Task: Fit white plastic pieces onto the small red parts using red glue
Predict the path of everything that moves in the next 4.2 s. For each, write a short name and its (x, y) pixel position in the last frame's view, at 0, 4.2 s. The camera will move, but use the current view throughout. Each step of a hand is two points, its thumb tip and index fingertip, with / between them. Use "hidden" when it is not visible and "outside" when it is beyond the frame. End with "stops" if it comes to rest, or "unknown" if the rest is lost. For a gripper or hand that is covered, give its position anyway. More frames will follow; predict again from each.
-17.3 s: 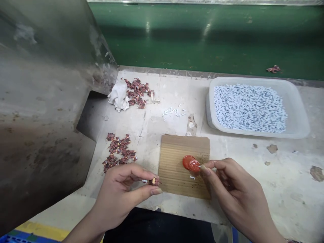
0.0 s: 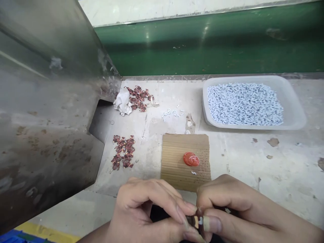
left hand: (200, 236)/(190, 232) (160, 176)/(169, 171)

